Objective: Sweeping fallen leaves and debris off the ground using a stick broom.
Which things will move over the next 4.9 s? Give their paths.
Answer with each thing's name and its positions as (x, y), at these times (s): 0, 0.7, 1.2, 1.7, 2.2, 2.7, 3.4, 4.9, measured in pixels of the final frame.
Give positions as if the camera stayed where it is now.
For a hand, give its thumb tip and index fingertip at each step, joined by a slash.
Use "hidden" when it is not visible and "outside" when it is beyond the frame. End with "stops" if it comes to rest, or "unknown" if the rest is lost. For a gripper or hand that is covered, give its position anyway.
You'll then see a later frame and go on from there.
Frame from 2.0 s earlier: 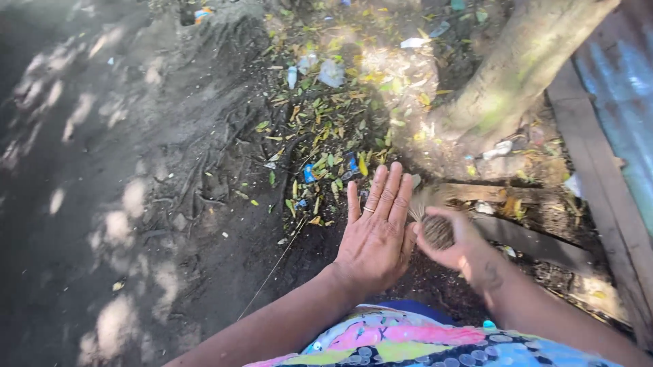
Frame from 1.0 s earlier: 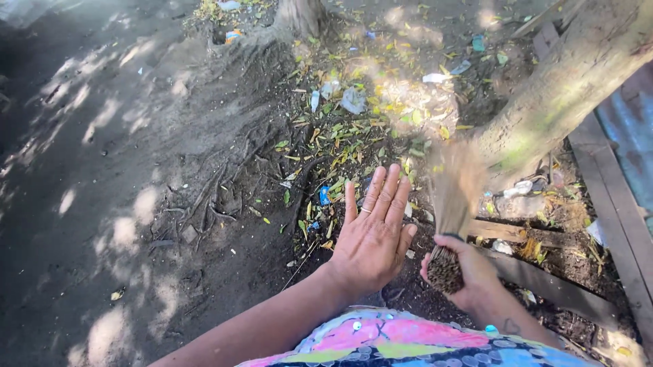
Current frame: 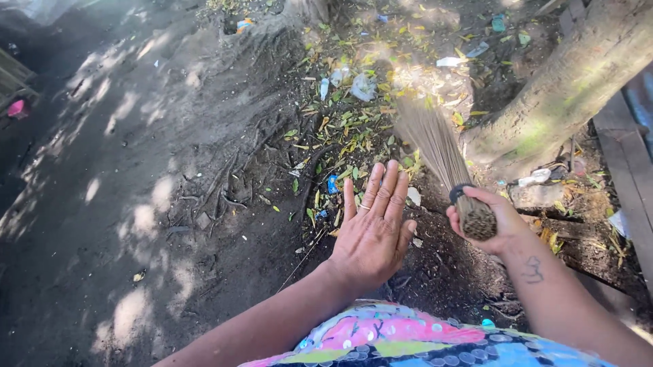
stick broom: (445, 161) (435, 185) (444, 190) (447, 231) (436, 170) (417, 196) (380, 238) (286, 261)
left hand: (411, 224)/(401, 172) (396, 220)/(383, 171) (402, 220)/(391, 173) (401, 214)/(388, 167) (381, 232)/(365, 186) (354, 250)/(336, 202) (324, 255)/(309, 207) (356, 255)/(338, 209)
right hand: (467, 189)/(458, 199) (444, 232)/(437, 239) (455, 236)/(455, 242) (458, 233)/(457, 242) (442, 232)/(444, 229) (417, 228)/(417, 232) (388, 242)/(389, 252) (359, 263)/(355, 270)

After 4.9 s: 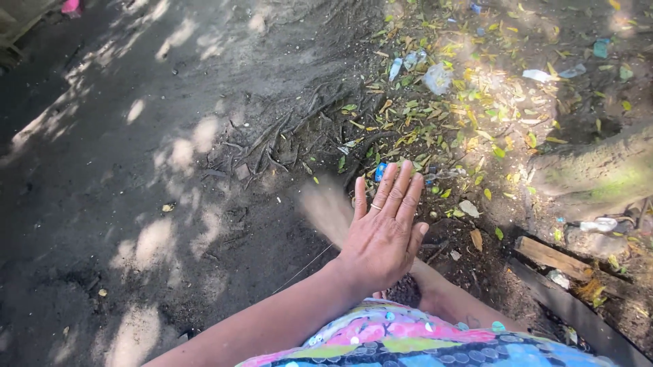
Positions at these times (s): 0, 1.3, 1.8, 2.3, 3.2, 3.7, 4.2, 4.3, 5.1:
stick broom: (333, 216) (449, 159) (332, 228) (419, 166) (329, 120) (403, 78) (306, 141) (335, 116) (403, 87)
left hand: (421, 228)/(415, 174) (404, 224)/(396, 172) (397, 222)/(390, 170) (400, 222)/(394, 170) (389, 176)/(401, 129) (395, 164)/(411, 116) (398, 146)/(409, 99) (401, 143)/(410, 92) (384, 112)/(393, 65)
right hand: (408, 238)/(401, 243) (433, 211)/(432, 214) (386, 248)/(379, 245) (397, 232)/(389, 230) (393, 171)/(405, 131) (420, 170)/(434, 129) (403, 142)/(414, 104) (405, 139)/(416, 101) (392, 130)/(383, 138)

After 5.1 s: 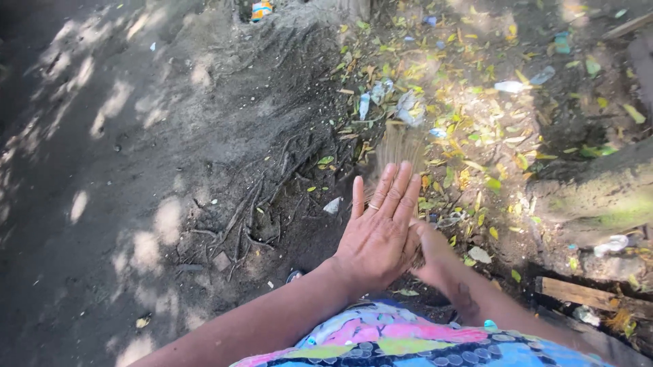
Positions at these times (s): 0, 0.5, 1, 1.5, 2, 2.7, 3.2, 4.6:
stick broom: (400, 163) (273, 238) (386, 146) (312, 205) (281, 209) (277, 202) (289, 182) (403, 233)
left hand: (417, 229)/(413, 177) (397, 208)/(397, 158) (382, 199)/(383, 150) (375, 194)/(377, 144) (362, 187)/(366, 139) (357, 177)/(356, 132) (359, 175)/(360, 130) (386, 178)/(392, 131)
right hand: (404, 213)/(392, 217) (385, 196)/(365, 170) (374, 210)/(348, 219) (381, 211)/(354, 215) (350, 203)/(327, 222) (360, 194)/(329, 210) (358, 207)/(336, 228) (421, 226)/(400, 245)

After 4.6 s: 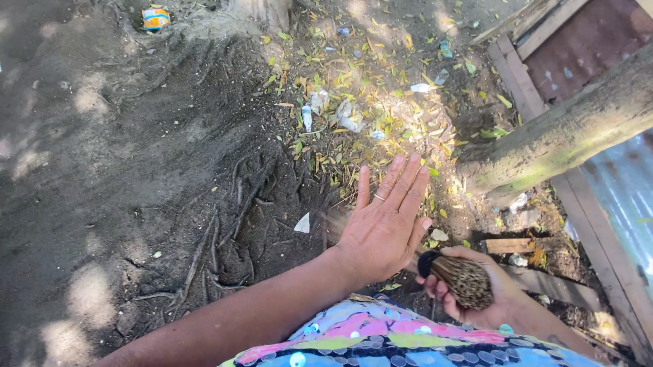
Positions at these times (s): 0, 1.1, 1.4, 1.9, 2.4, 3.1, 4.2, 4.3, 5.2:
stick broom: (423, 262) (402, 213) (435, 160) (415, 226) (437, 253) (419, 281) (451, 157) (456, 169) (447, 206)
left hand: (425, 222)/(422, 170) (444, 221)/(438, 169) (439, 227)/(429, 175) (441, 226)/(434, 173) (441, 225)/(434, 174) (464, 230)/(462, 177) (459, 253)/(470, 201) (454, 252)/(464, 200) (450, 275)/(465, 221)
right hand: (441, 251)/(423, 274) (421, 223)/(405, 233) (434, 229)/(427, 237) (425, 221)/(418, 233) (449, 239)/(438, 257) (448, 277)/(440, 291) (441, 257)/(433, 249) (442, 260)/(436, 255) (431, 273)/(423, 256)

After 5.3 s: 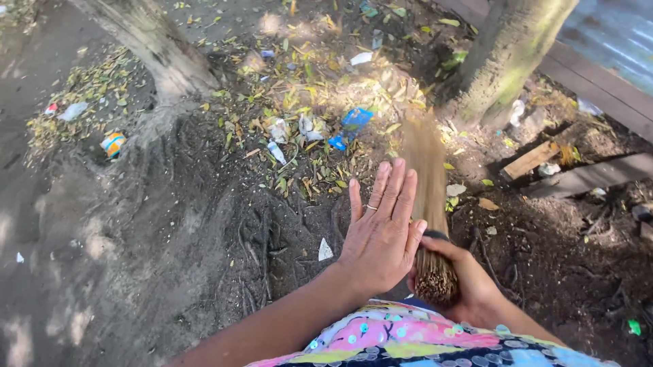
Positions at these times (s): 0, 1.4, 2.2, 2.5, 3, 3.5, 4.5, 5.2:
stick broom: (430, 199) (421, 204) (430, 220) (424, 230) (445, 232) (412, 172) (463, 230) (459, 213)
left hand: (420, 224)/(407, 170) (427, 232)/(417, 179) (419, 231)/(410, 180) (427, 234)/(418, 181) (427, 227)/(418, 175) (439, 221)/(427, 168) (477, 215)/(468, 160) (476, 200)/(461, 149)
right hand: (424, 238)/(412, 237) (430, 254)/(415, 267) (425, 243)/(409, 248) (412, 208)/(393, 212) (437, 228)/(425, 232) (431, 227)/(413, 233) (434, 220)/(418, 231) (442, 190)/(423, 206)

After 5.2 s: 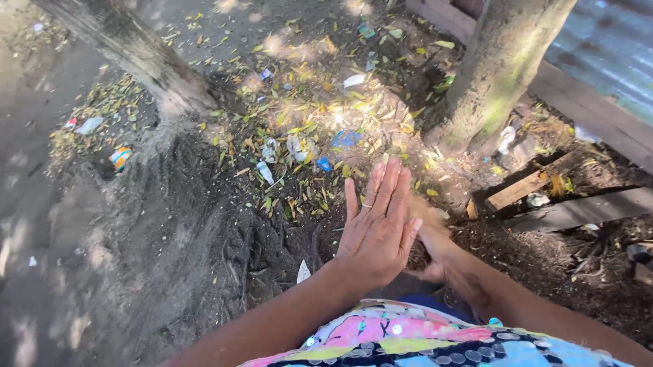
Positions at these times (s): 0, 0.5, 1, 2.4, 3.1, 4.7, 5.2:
stick broom: (421, 232) (440, 197) (401, 158) (571, 138) (579, 99) (558, 123) (574, 86)
left hand: (416, 222)/(402, 171) (414, 215)/(400, 165) (421, 215)/(407, 164) (484, 132)/(467, 82) (526, 127)/(512, 75) (507, 105)/(486, 58) (502, 110)/(484, 63)
right hand: (405, 209)/(387, 224) (426, 229)/(421, 236) (418, 217)/(401, 221) (559, 154)/(562, 161) (616, 119)/(627, 109) (639, 102)/(611, 100) (626, 89)/(612, 84)

